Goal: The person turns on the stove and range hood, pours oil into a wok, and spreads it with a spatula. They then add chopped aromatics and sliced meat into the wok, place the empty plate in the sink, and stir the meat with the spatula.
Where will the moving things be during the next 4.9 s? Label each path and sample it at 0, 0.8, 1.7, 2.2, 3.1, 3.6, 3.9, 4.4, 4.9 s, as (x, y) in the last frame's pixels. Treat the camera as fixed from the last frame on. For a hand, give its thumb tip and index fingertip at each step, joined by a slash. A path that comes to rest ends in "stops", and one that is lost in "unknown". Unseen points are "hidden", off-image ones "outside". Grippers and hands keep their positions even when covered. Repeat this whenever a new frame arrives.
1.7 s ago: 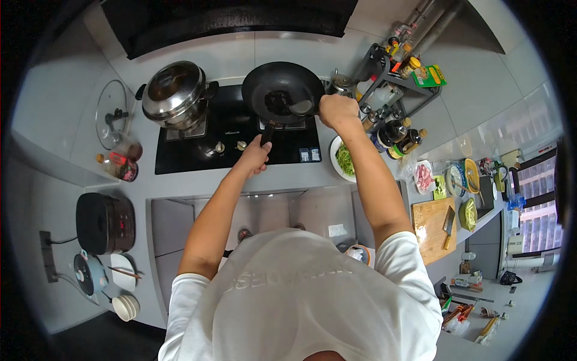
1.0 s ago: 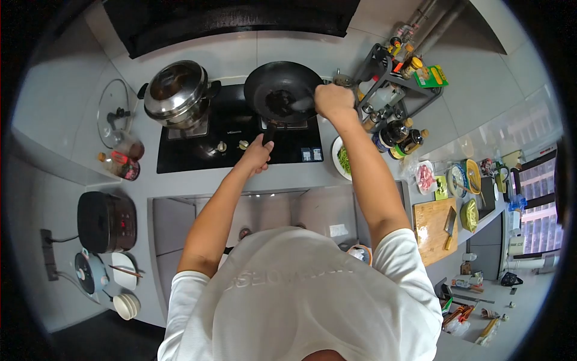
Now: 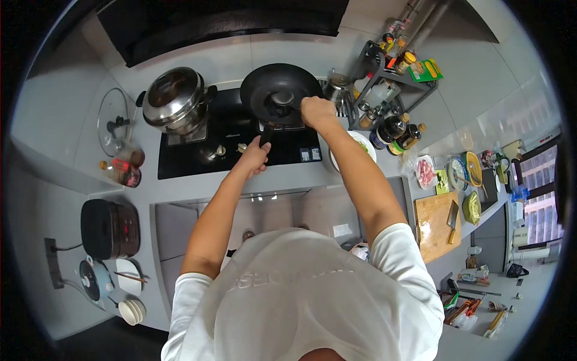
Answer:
black wok: (280, 93) (293, 96) (281, 94) (280, 93) (285, 93) (275, 92) stops
metal spatula with wooden handle: (294, 106) (290, 109) (286, 116) (295, 113) (310, 110) (299, 108) (297, 107) (304, 100) (303, 110)
left hand: (270, 144)/(260, 137) (284, 115)/(282, 115) (270, 144)/(268, 143) (272, 145)/(267, 139) (277, 144)/(266, 138) (276, 144)/(274, 144) stops
right hand: (309, 109)/(309, 110) (262, 125)/(265, 121) (295, 121)/(300, 118) (311, 113)/(311, 113) (327, 114)/(325, 111) (316, 119)/(318, 121) (312, 122)/(318, 123) (319, 121)/(323, 125) (316, 122)/(319, 124)

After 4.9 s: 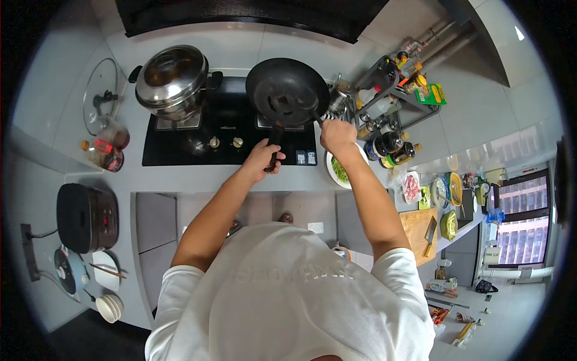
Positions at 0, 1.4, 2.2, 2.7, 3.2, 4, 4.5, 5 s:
metal spatula with wooden handle: (316, 116) (307, 113) (308, 114) (318, 113) (322, 116) (303, 107) (315, 121) (297, 116)
right hand: (328, 131)/(329, 132) (329, 113)/(323, 111) (329, 118)/(327, 118) (338, 119)/(336, 120) (335, 129)/(333, 126) (314, 120)/(313, 123) (340, 125)/(339, 122) (318, 125)/(317, 123)

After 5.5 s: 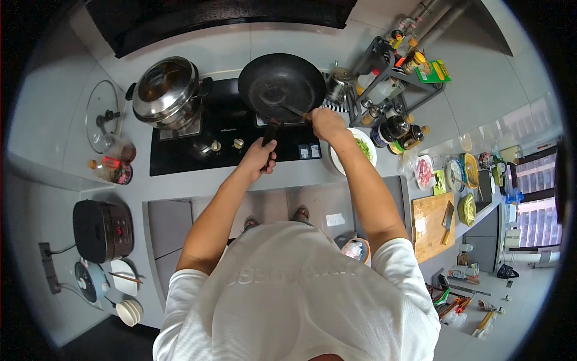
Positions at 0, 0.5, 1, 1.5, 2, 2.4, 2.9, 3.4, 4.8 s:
stainless steel oil pot with spout: (338, 83) (338, 83) (338, 83) (338, 83) (338, 83) (338, 83) (338, 83) (342, 81) (358, 85)
left hand: (275, 141)/(272, 145) (275, 142)/(272, 145) (274, 141)/(272, 144) (275, 142)/(272, 145) (275, 142)/(272, 146) (276, 140)/(264, 123) (322, 98)/(325, 85) (352, 99)/(346, 90) (389, 109)/(381, 97)
right hand: (319, 121)/(317, 121) (310, 124)/(307, 123) (311, 123)/(302, 118) (313, 124)/(305, 119) (306, 127)/(305, 121) (294, 124)/(299, 120) (329, 98)/(327, 93) (338, 99)/(336, 98) (378, 91)/(375, 102)

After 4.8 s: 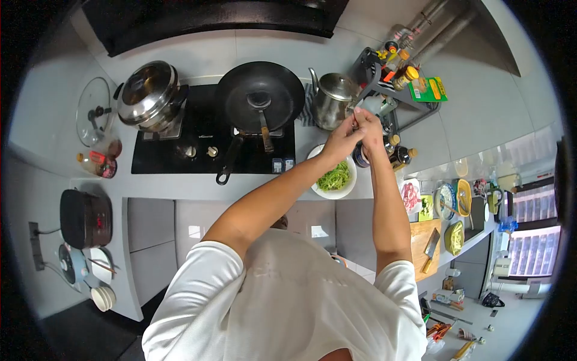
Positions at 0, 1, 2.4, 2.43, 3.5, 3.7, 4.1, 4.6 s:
metal spatula with wooden handle: (262, 121) (262, 121) (256, 104) (255, 104) (228, 111) (228, 110) (232, 108) (244, 112)
stainless steel oil pot with spout: (334, 100) (321, 112) (318, 117) (318, 117) (314, 119) (318, 118) (320, 115) (314, 114)
left hand: (363, 130)/(358, 115) (356, 130)/(355, 118) (250, 129)/(249, 125) (247, 126)/(246, 124) (235, 124)/(231, 124) (235, 124)/(231, 122) (235, 123)/(232, 120) (230, 126)/(228, 123)
right hand: (356, 108)/(352, 119) (346, 113)/(347, 124) (338, 113)/(341, 124) (338, 113)/(341, 124) (334, 111)/(340, 123) (337, 110)/(343, 121) (338, 108)/(343, 118) (333, 105)/(339, 117)

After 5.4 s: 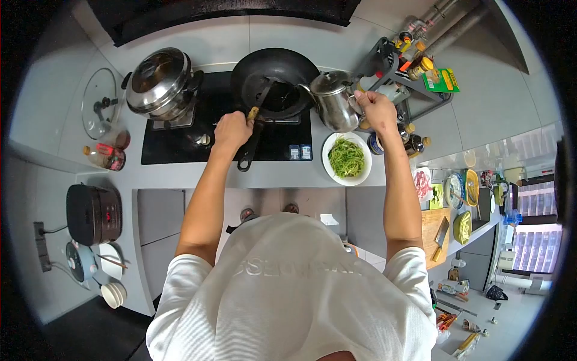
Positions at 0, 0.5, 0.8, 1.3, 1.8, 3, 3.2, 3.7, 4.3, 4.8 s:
metal spatula with wooden handle: (260, 101) (261, 100) (261, 101) (264, 97) (268, 95) (284, 104) (297, 107) (279, 102) (285, 100) (280, 121)
stainless steel oil pot with spout: (335, 100) (337, 100) (339, 92) (348, 76) (338, 77) (334, 82) stops
left hand: (251, 121)/(241, 124) (250, 123)/(240, 125) (250, 123)/(240, 126) (259, 116)/(252, 114) (258, 119)/(252, 114) (286, 139)/(293, 130) (259, 136)/(256, 121) (261, 139)/(259, 145) (262, 137)/(259, 143) (258, 138)/(253, 139)
right hand: (357, 92)/(361, 104) (358, 92)/(362, 105) (366, 91)/(363, 103) (365, 86)/(359, 96) (348, 86)/(342, 93) (287, 125)/(288, 117) (307, 128)/(307, 116) (290, 123)/(288, 112) (294, 115)/(292, 107) (298, 134)/(295, 125)

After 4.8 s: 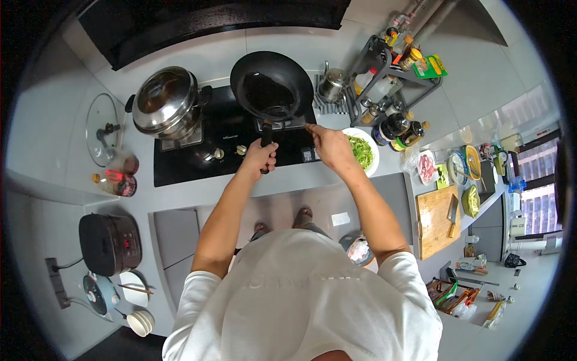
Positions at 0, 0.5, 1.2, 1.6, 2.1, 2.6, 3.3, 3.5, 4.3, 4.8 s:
black wok: (271, 87) (279, 90) (285, 92) (286, 92) (284, 91) (292, 90) (285, 94) (285, 96) (286, 94) (282, 90)
metal spatula with wooden handle: (298, 125) (303, 99) (310, 100) (291, 101) (310, 107) (329, 101) (322, 99) (316, 98) (301, 110) (321, 101)
left hand: (277, 144)/(272, 145) (279, 137)/(274, 139) (282, 159)/(281, 157) (282, 157)/(280, 154) (279, 160)/(274, 156) (282, 157)/(276, 153) (281, 128)/(277, 131) (284, 125)/(283, 129) (279, 159)/(278, 155) (279, 144)/(274, 142)
right hand: (317, 134)/(312, 126) (315, 114)/(313, 109) (326, 118)/(319, 108) (303, 112)/(297, 105) (332, 110)/(323, 106) (347, 108)/(339, 104) (341, 107)/(339, 107) (334, 107)/(332, 108) (320, 114)/(314, 111) (335, 111)/(333, 108)

